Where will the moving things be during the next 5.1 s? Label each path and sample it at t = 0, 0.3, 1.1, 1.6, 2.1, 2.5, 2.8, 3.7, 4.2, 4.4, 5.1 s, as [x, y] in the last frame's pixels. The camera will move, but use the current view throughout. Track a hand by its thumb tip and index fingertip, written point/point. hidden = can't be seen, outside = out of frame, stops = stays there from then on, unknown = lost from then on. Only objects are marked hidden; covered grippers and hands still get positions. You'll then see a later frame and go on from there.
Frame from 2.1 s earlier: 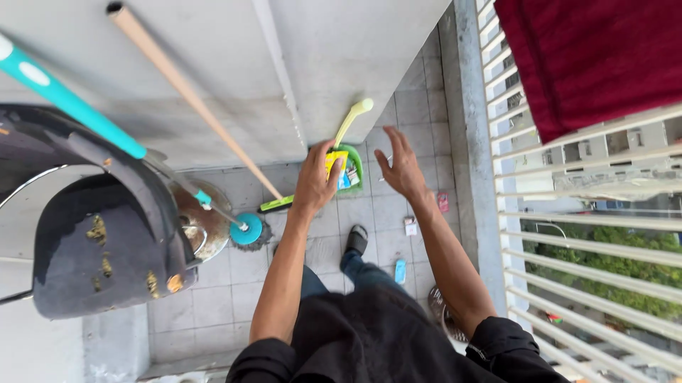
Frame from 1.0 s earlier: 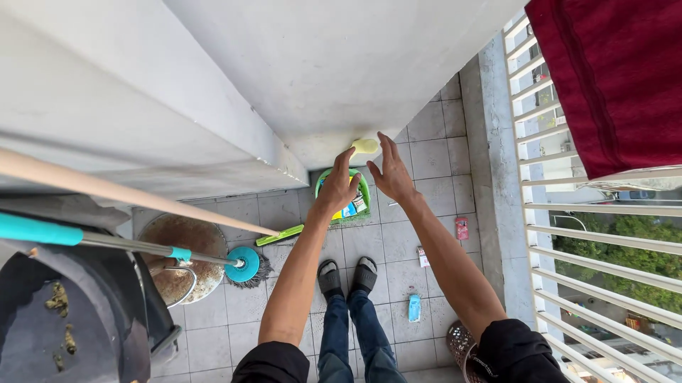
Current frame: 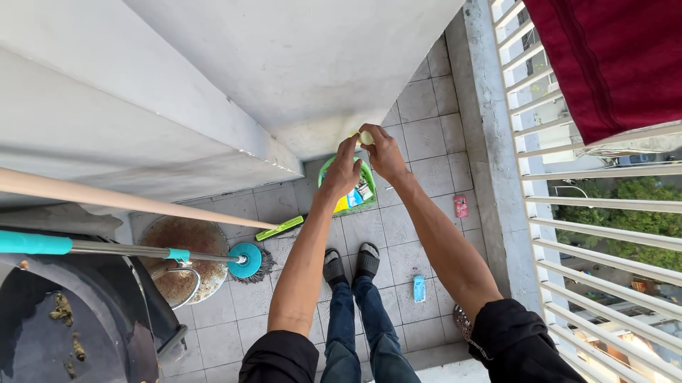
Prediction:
green long-handled dustpan: [354, 185] [367, 192] [389, 239] [421, 250] [463, 256] [481, 267] [499, 278] [505, 351] [499, 368] [493, 370] [486, 365]
pile of yellow and blue wrappers: [352, 197] [366, 201] [395, 253] [420, 264] [463, 269] [486, 282] [534, 293] [522, 372] outside outside outside
left hand: [361, 161]/[357, 134] [368, 162]/[367, 138] [411, 222]/[417, 205] [462, 263]/[466, 244] [533, 311]/[535, 286] [561, 335]/[584, 312] [568, 358]/[596, 342] outside outside outside outside
right hand: [366, 144]/[361, 130] [379, 150]/[370, 134] [423, 240]/[417, 215] [467, 268]/[485, 251] [550, 323]/[573, 302] [597, 354]/[622, 328] [608, 378]/[645, 360] outside outside outside outside

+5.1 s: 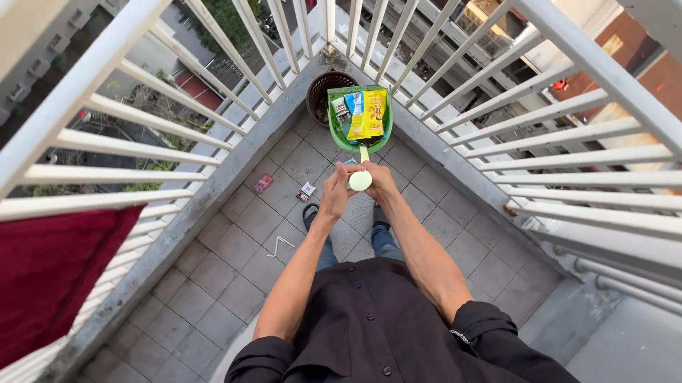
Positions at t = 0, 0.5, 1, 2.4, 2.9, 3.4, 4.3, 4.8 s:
green long-handled dustpan: [360, 123] [354, 109] [358, 101] [355, 87] [356, 83] [359, 78] [352, 73] [351, 67]
pile of yellow and blue wrappers: [362, 113] [362, 104] [364, 99] [351, 88] [349, 87] [350, 82] [343, 83] [342, 78]
left hand: [339, 165]/[363, 170] [350, 151]/[352, 167] [348, 152]/[352, 158] [352, 155]/[354, 152] [354, 150]/[359, 145] [358, 148]/[362, 142] [360, 139]/[360, 130] [365, 135]/[362, 124]
right hand: [360, 163]/[359, 166] [352, 153]/[346, 160] [353, 154]/[351, 158] [357, 145]/[358, 147] [361, 135]/[368, 132] [365, 131]/[377, 122] [360, 119]/[371, 110] [359, 116]/[370, 105]

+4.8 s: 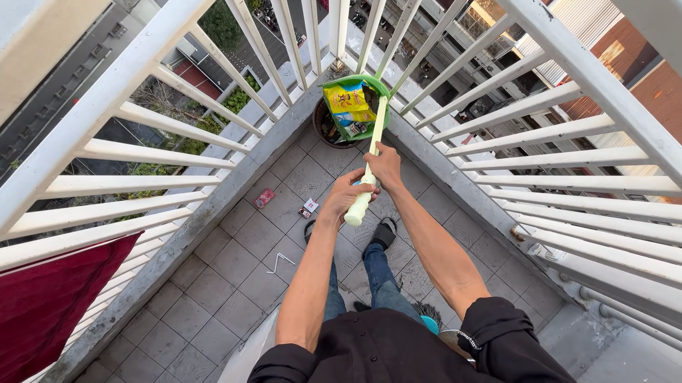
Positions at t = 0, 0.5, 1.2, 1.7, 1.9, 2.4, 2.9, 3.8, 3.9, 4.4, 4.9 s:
green long-handled dustpan: [360, 107] [358, 104] [359, 99] [361, 97] [360, 99] [357, 96] [350, 90] [343, 117] [347, 121] [364, 150] [388, 219]
pile of yellow and blue wrappers: [348, 106] [345, 108] [340, 111] [338, 113] [337, 118] [339, 127] stops
left hand: [373, 186]/[371, 170] [369, 178]/[366, 160] [366, 192]/[364, 168] [367, 203]/[364, 173] [368, 206]/[365, 176] [367, 211]/[362, 178] [361, 215]/[356, 181] [350, 206]/[354, 177] [353, 198]/[358, 175] [397, 173]/[400, 174] [388, 198]/[391, 196]
right hand: [367, 156]/[378, 142] [361, 148]/[376, 136] [359, 156]/[372, 138] [359, 162]/[372, 141] [359, 164]/[371, 144] [357, 166]/[369, 144] [351, 167]/[363, 145] [346, 160]/[354, 142] [351, 155]/[357, 140] [387, 143]/[376, 139] [376, 165]/[362, 168]

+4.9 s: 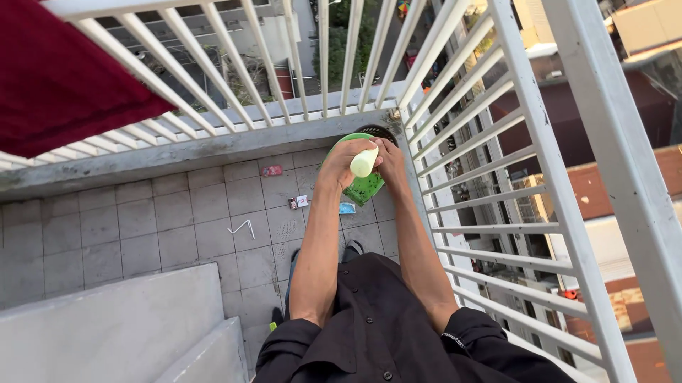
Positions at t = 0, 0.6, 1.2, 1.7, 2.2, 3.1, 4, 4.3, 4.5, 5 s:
green long-handled dustpan: [361, 177] [315, 208] [261, 259] [241, 292] [242, 306] [265, 324] [230, 380] [221, 381] [211, 379] [193, 368]
left hand: [373, 143]/[375, 146] [302, 158]/[314, 160] [235, 207]/[264, 204] [210, 245]/[210, 219] [196, 257]/[164, 238] [179, 313]/[157, 302] [153, 371]/[128, 372] [148, 377]/[124, 379] [144, 376]/[122, 380] [139, 370]/[119, 375]
right hand: [378, 139]/[367, 140] [313, 178]/[306, 157] [259, 216]/[249, 200] [210, 248]/[202, 229] [197, 252]/[185, 249] [183, 310]/[155, 295] outside/[125, 369] outside/[118, 382] outside/[117, 381] [129, 373]/[115, 372]

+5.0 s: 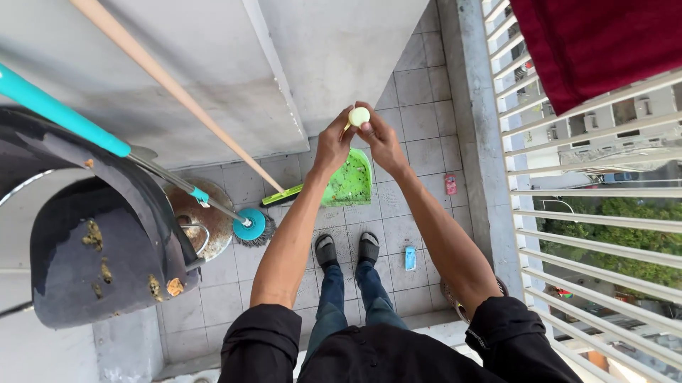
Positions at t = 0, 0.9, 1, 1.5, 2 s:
green long-handled dustpan: [350, 176] [354, 143] [355, 140] [359, 126] [356, 121]
left hand: [355, 124]/[352, 106] [356, 107]/[353, 92] [356, 106]/[353, 91] [357, 98]/[355, 86] [357, 93]/[354, 82]
right hand: [363, 123]/[358, 104] [362, 102]/[357, 89] [362, 101]/[357, 89] [363, 93]/[359, 81] [362, 89]/[359, 79]

